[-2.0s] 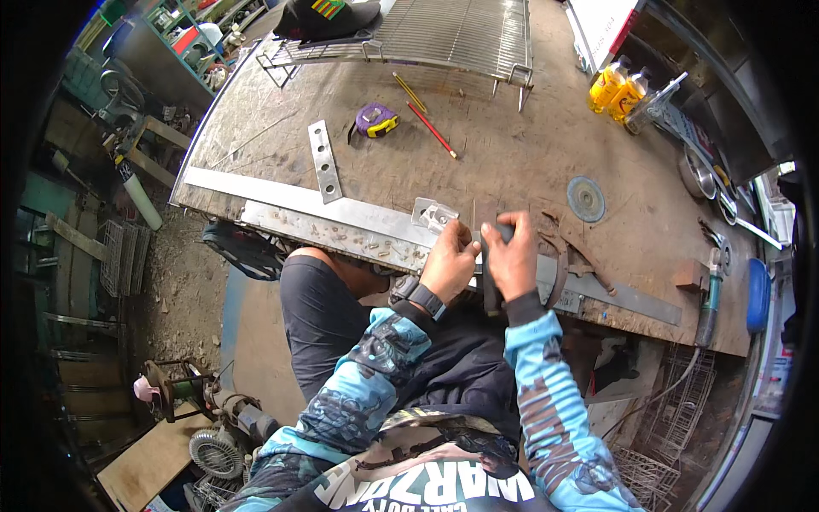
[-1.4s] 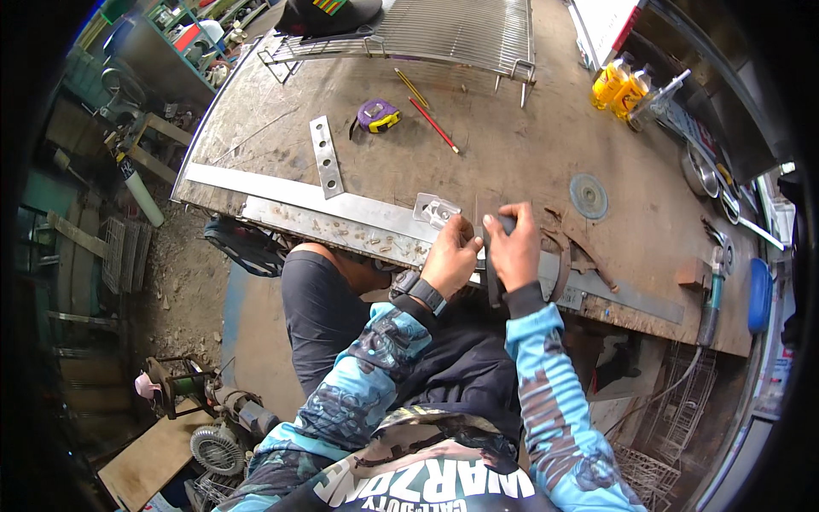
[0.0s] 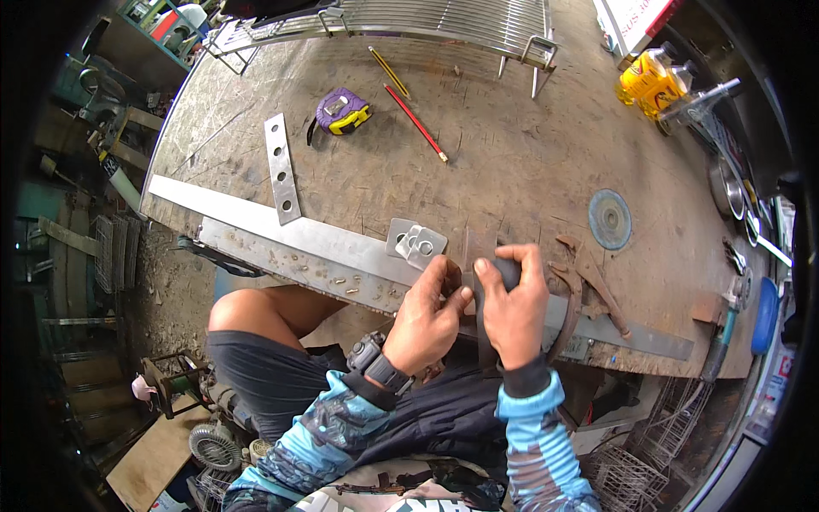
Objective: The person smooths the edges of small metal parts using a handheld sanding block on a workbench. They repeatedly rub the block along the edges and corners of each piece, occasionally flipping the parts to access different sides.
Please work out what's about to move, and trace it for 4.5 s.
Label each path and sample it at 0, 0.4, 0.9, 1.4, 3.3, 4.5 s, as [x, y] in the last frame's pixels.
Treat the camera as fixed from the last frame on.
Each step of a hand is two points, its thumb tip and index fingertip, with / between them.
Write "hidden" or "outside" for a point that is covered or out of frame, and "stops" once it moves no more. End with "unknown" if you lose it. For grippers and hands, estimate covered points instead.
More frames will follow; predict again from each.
dark sandpaper strip: [489, 314] [486, 308] [494, 327] [487, 334] [492, 324] [495, 309]
right hand: [486, 262]/[505, 257] [484, 268]/[505, 261] [489, 281]/[510, 274] [484, 287]/[505, 281] [487, 278]/[507, 271] [489, 261]/[511, 254]

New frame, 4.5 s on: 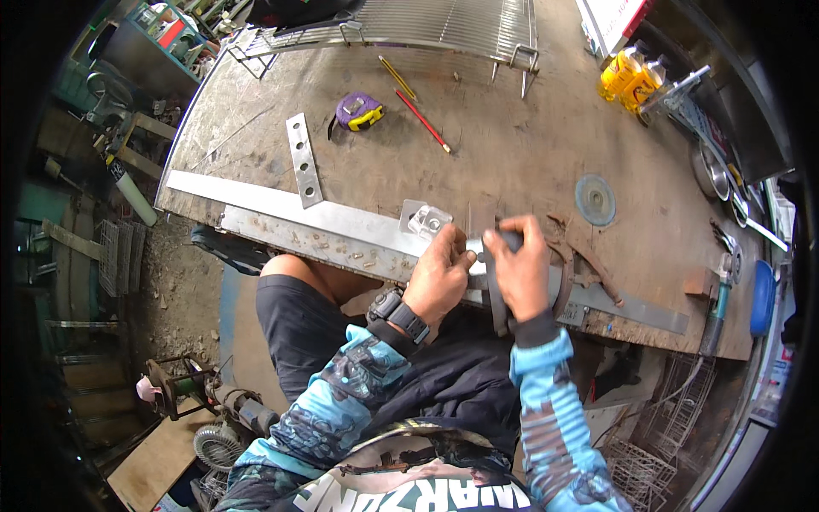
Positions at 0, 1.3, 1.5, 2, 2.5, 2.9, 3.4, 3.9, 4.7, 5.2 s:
dark sandpaper strip: [496, 278] [498, 306] [494, 297] [501, 305] [492, 284] [496, 297] [495, 292] [487, 288] [485, 297] [479, 269]
right hand: [489, 235]/[508, 229] [490, 260]/[506, 256] [488, 253]/[504, 249] [491, 265]/[509, 261] [487, 244]/[506, 242] [493, 260]/[511, 258] [494, 247]/[512, 246] [488, 245]/[507, 240] [482, 256]/[502, 252] [478, 226]/[498, 223]

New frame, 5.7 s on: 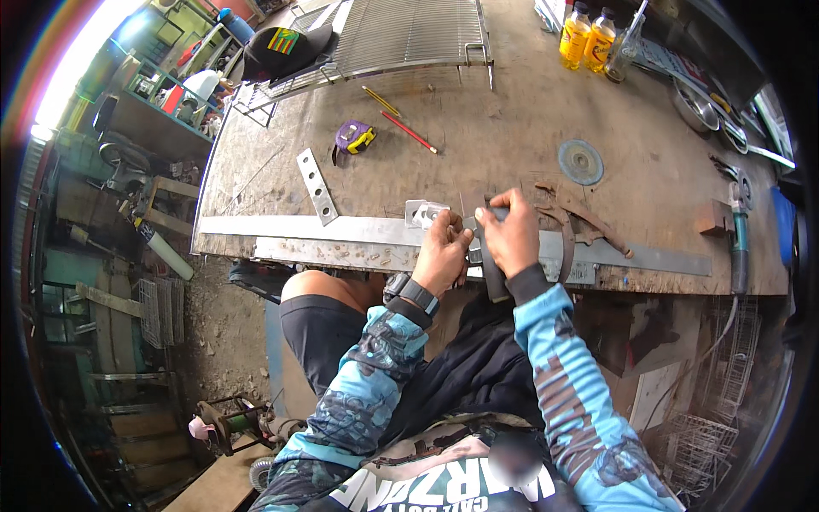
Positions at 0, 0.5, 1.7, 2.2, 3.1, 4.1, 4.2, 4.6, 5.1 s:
dark sandpaper strip: [491, 255] [498, 274] [486, 247] [491, 278] [488, 247] [489, 253] [485, 251] [491, 267] [563, 323]
left hand: [472, 233]/[464, 230] [472, 234]/[465, 232] [470, 232]/[462, 231] [470, 233]/[462, 232] [472, 231]/[464, 231] [473, 232]/[468, 232] [471, 234]/[465, 233] [467, 229]/[461, 230] [479, 281]/[480, 276]
right hand: [481, 216]/[499, 211] [486, 233]/[504, 228] [476, 209]/[494, 204] [481, 242]/[498, 237] [473, 204]/[492, 197] [474, 212]/[493, 204] [473, 215]/[492, 207] [477, 228]/[494, 217] [575, 274]/[577, 267]

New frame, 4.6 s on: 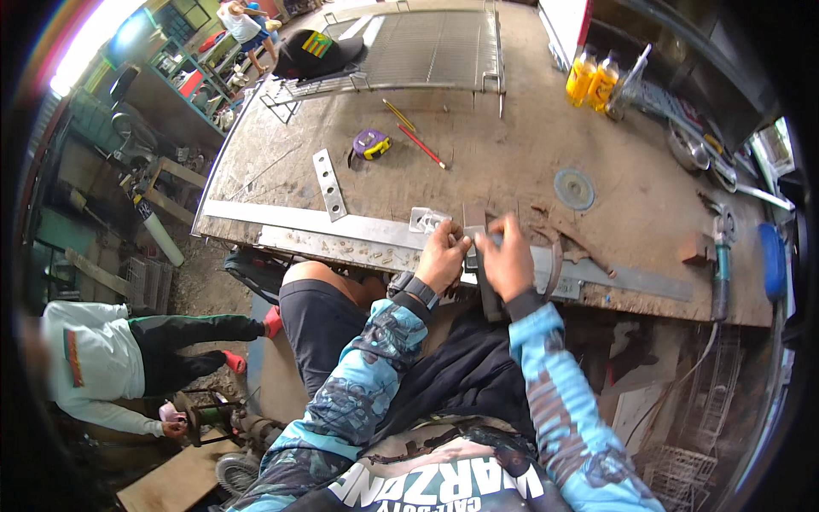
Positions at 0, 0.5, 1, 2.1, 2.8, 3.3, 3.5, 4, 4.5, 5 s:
dark sandpaper strip: [488, 275] [550, 330] [512, 290] [499, 263] [496, 244] [503, 264] [496, 239] [502, 257] [497, 249] [496, 245]
left hand: [469, 238]/[463, 238] [477, 283]/[478, 280] [509, 305]/[523, 304] [479, 250]/[472, 227] stops
right hand: [479, 237]/[495, 230] [565, 284]/[567, 280] [504, 288]/[498, 267] [486, 281]/[491, 249] [486, 263]/[492, 231] [487, 278]/[494, 244] [484, 257]/[490, 224] [489, 269]/[494, 239] [484, 268]/[490, 234] [486, 264]/[491, 232]

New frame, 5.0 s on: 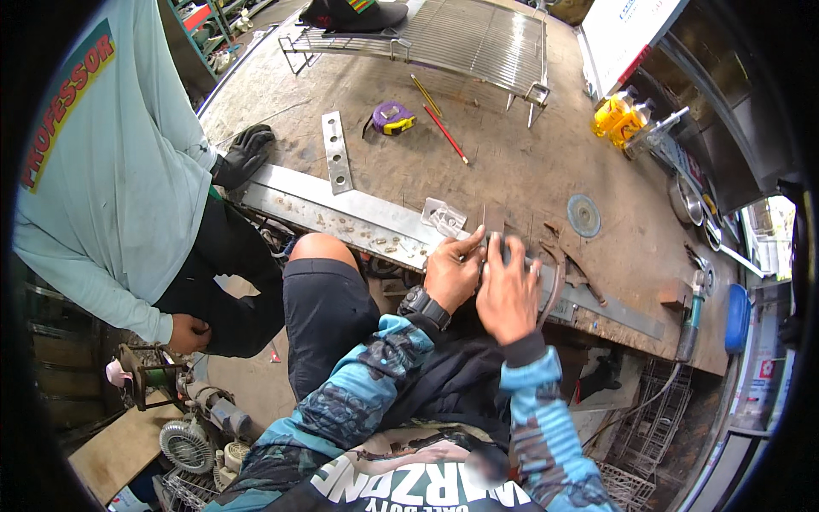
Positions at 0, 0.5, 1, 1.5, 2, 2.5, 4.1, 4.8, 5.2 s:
dark sandpaper strip: [503, 253] [500, 276] [507, 249] [510, 270] [505, 279] [503, 244] [506, 256] [499, 275] [506, 272]
right hand: [490, 271]/[500, 239] [487, 290]/[496, 258] [492, 265]/[503, 234] [495, 286]/[508, 255] [491, 296]/[500, 263] [490, 258]/[498, 228] [492, 275]/[503, 244] [487, 295]/[495, 262] [489, 296]/[498, 260]

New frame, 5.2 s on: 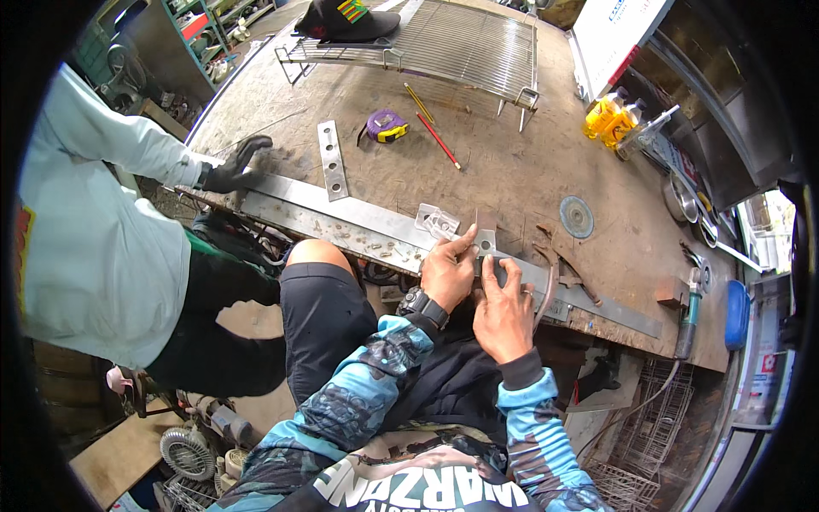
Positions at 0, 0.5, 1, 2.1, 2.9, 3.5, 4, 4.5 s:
dark sandpaper strip: [499, 275] [527, 271] [498, 266] [494, 261] [492, 231] [496, 258] [494, 235] [498, 266]
left hand: [471, 250]/[471, 230] [458, 242]/[455, 240] [472, 244]/[462, 248] stops
right hand: [483, 300]/[491, 264] [517, 281]/[535, 253] [491, 266]/[509, 247] [486, 249]/[503, 230] [483, 228]/[504, 208] [485, 248]/[508, 227] [484, 229]/[504, 209] [489, 255]/[506, 237]

